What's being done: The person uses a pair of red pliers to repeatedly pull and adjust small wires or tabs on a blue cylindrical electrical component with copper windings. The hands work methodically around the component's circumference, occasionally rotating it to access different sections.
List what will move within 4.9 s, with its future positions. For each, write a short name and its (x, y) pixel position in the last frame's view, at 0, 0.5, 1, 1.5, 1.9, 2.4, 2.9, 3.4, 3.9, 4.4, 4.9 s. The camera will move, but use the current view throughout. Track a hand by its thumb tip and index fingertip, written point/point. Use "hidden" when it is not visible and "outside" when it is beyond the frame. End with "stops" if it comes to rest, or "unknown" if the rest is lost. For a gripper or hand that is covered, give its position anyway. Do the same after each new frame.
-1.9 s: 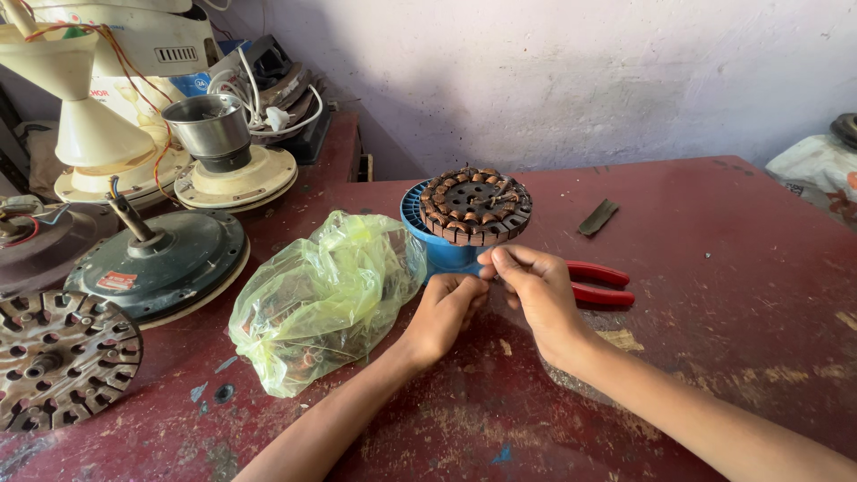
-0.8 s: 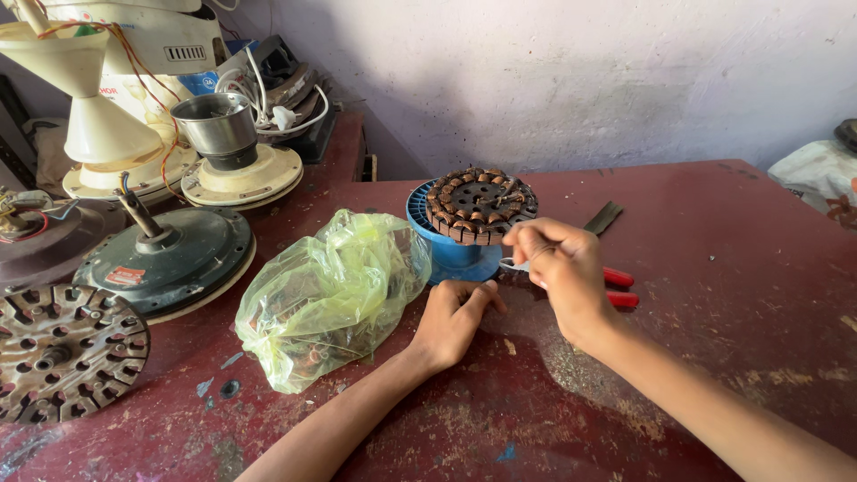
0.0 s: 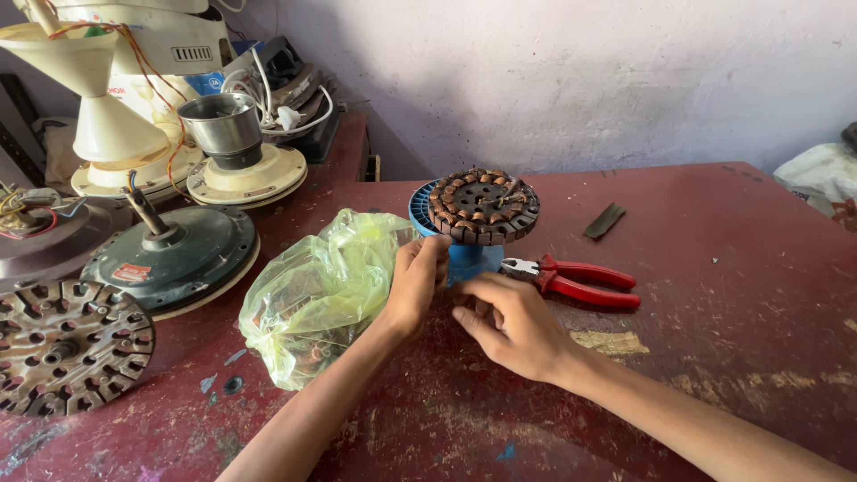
thin copper wire: (449, 278) (474, 267) (469, 282) (470, 293) (482, 289) (470, 292) (464, 282) (464, 284) (474, 286) (484, 276) (506, 270)
left hand: (441, 238)/(439, 262) (477, 269)/(470, 300) (461, 271)/(469, 290) (476, 286)/(477, 306) (478, 279)/(478, 304) (460, 273)/(464, 266) (458, 276)/(470, 280) (449, 245)/(453, 305) (473, 266)/(483, 302) (483, 276)/(486, 308) (506, 295)/(495, 329)
right hand: (460, 317)/(458, 300) (485, 269)/(470, 266) (471, 304)/(475, 291) (473, 308)/(492, 302) (490, 292)/(510, 291) (484, 318)/(479, 307) (474, 319)/(471, 295) (480, 316)/(475, 301) (478, 307)/(486, 298) (496, 265)/(487, 276) (521, 238)/(506, 262)

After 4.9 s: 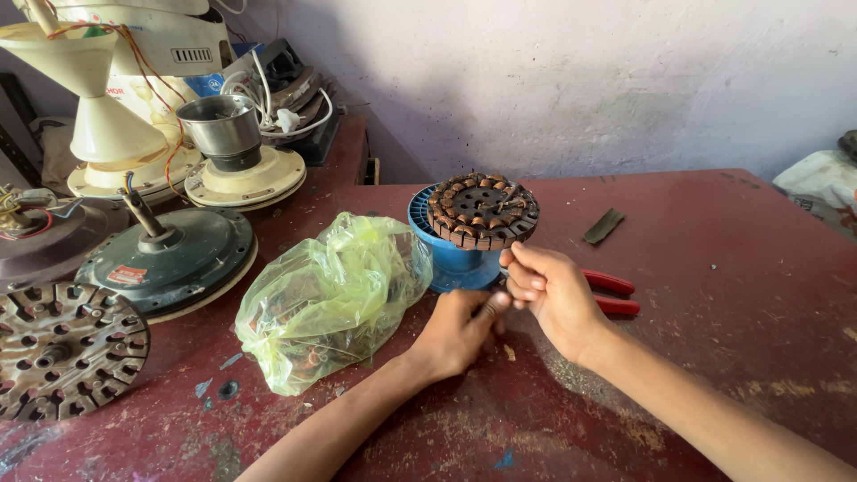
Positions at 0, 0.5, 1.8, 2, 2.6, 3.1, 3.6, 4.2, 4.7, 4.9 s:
thin copper wire: (505, 274) (505, 273) (467, 266) (465, 268) (463, 265) (460, 264) (452, 277) (476, 283) (492, 277) (487, 278)
left hand: (505, 300)/(494, 334) (502, 295)/(477, 332) (458, 243)/(479, 270) (454, 241)/(451, 274) (466, 282)/(459, 302) (461, 279)/(476, 284) (451, 277)/(465, 281) (478, 261)/(500, 283) (481, 277)/(475, 301) (488, 284)/(484, 309)
right hand: (520, 243)/(505, 267) (522, 246)/(508, 263) (471, 287)/(471, 298) (476, 283)/(464, 291) (472, 264)/(465, 256) (470, 259)/(457, 249) (466, 284)/(456, 272) (479, 310)/(479, 322) (506, 275)/(494, 294) (494, 271)/(480, 284)

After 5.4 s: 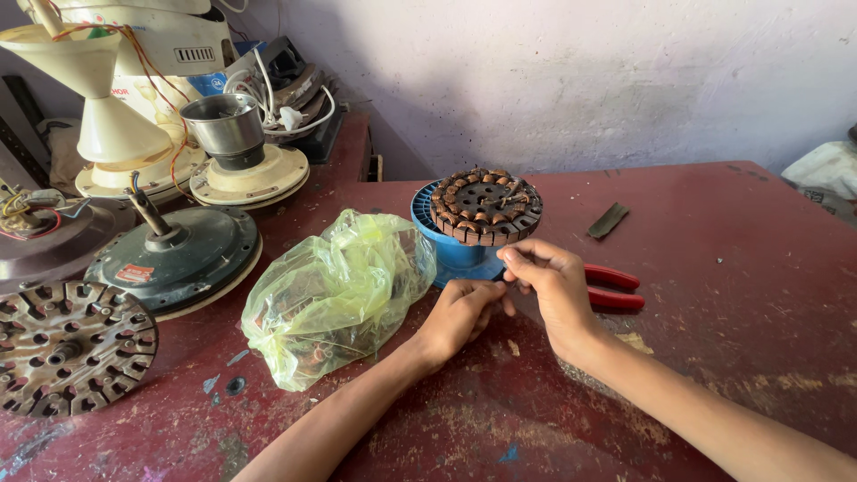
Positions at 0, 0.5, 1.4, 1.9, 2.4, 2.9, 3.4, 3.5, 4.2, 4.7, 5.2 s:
thin copper wire: (501, 269) (501, 268) (494, 275) (499, 270) (496, 278) (468, 271) (459, 282) (460, 284) (488, 271) (492, 277) (480, 271)
left hand: (497, 282)/(509, 313) (487, 284)/(508, 299) (488, 289)/(496, 312) (487, 291)/(494, 317) (490, 290)/(498, 315) (454, 245)/(484, 271) (455, 247)/(456, 275) (457, 245)/(454, 279) (491, 276)/(487, 309) (483, 280)/(492, 306) (464, 269)/(481, 276)
right hand: (509, 256)/(497, 260) (516, 254)/(506, 258) (501, 262)/(491, 269) (511, 260)/(506, 260) (514, 269)/(502, 274) (481, 290)/(476, 290) (473, 317)/(469, 305) (474, 320)/(472, 306) (509, 253)/(488, 263) (504, 263)/(495, 271) (500, 262)/(490, 264)

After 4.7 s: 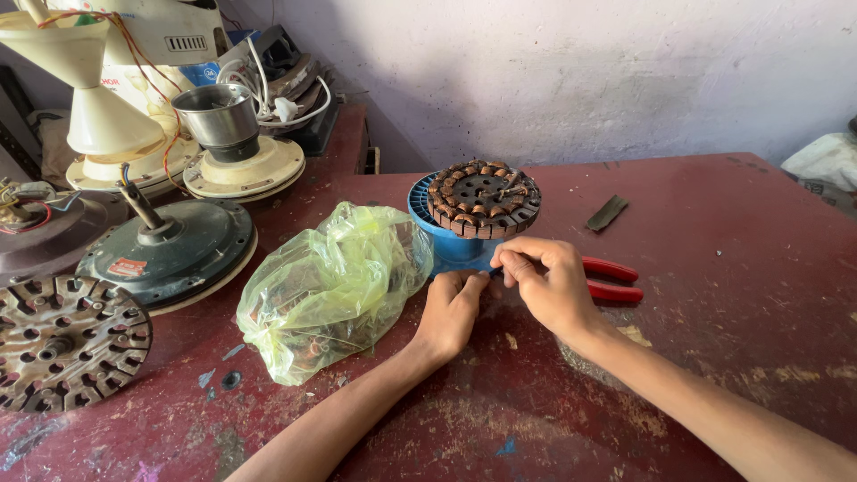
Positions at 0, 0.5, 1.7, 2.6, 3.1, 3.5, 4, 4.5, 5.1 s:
thin copper wire: (490, 270) (478, 264) (481, 273) (488, 271) (489, 273) (491, 271) (499, 265) (509, 256) (466, 276)
left hand: (481, 274)/(490, 299) (462, 262)/(479, 269) (469, 266)/(483, 285) (474, 269)/(485, 291) (476, 271)/(487, 293) (477, 272)/(485, 296) (477, 272)/(486, 299) (478, 273)/(487, 299) (467, 243)/(484, 278)
right hand: (502, 256)/(493, 264) (498, 255)/(488, 257) (502, 270)/(489, 277) (504, 258)/(497, 271) (507, 264)/(499, 274) (509, 260)/(506, 268) (527, 257)/(518, 272) (545, 235)/(533, 244) (477, 312)/(476, 311)

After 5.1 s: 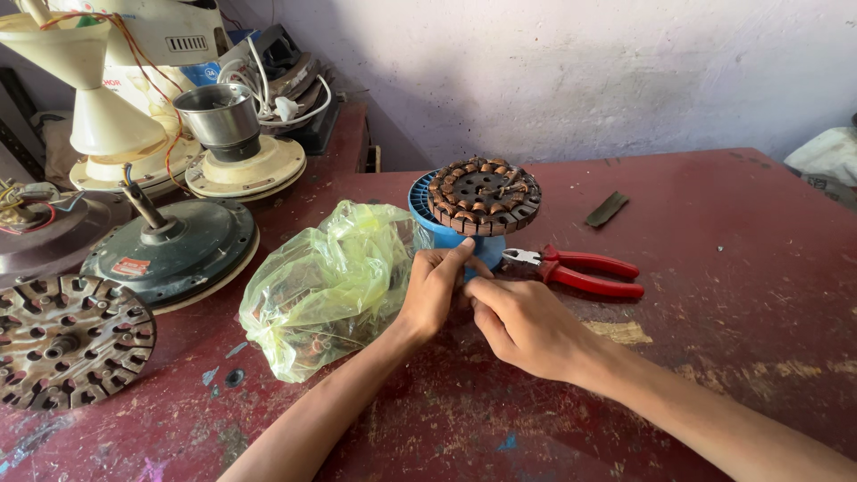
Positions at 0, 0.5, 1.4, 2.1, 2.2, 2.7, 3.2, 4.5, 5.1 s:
thin copper wire: (467, 273) (460, 289) (471, 293) (469, 275) (469, 276) (462, 290) (466, 278) (476, 286) (470, 281)
left hand: (468, 241)/(485, 275) (460, 243)/(452, 282) (474, 275)/(486, 288) (472, 267)/(463, 293) (473, 258)/(462, 287) (463, 245)/(483, 266) (473, 251)/(490, 277) (473, 260)/(483, 315) (471, 254)/(474, 288)
right hand: (478, 309)/(477, 308) (477, 333)/(480, 335) (479, 310)/(484, 304) (476, 282)/(486, 293) (474, 284)/(483, 281) (466, 306)/(472, 304) (468, 288)/(478, 278) (478, 304)/(479, 299) (477, 294)/(475, 275)

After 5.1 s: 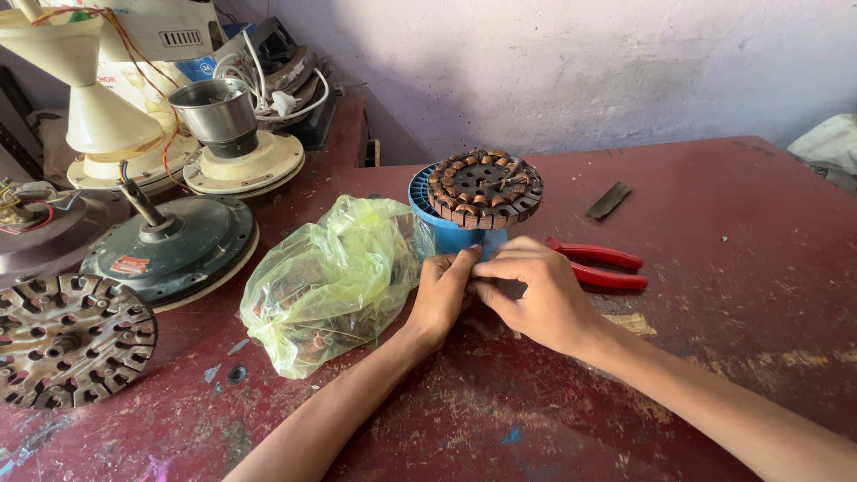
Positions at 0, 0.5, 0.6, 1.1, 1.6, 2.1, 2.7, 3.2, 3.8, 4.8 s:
thin copper wire: (471, 274) (457, 296) (458, 298) (468, 283) (483, 286) (484, 278) (483, 260) hidden hidden hidden
left hand: (472, 247)/(476, 282) (472, 246)/(485, 279) (471, 243)/(481, 283) (466, 248)/(482, 288) (480, 257)/(472, 300) (488, 265)/(485, 294) (477, 247)/(476, 290) (480, 252)/(484, 291) stops
right hand: (479, 287)/(477, 268) (466, 309)/(458, 298) (468, 307)/(458, 301) (473, 316)/(477, 313) (486, 302)/(486, 300) (481, 298)/(481, 269) (504, 275)/(477, 267) (510, 412)/(524, 434) outside outside

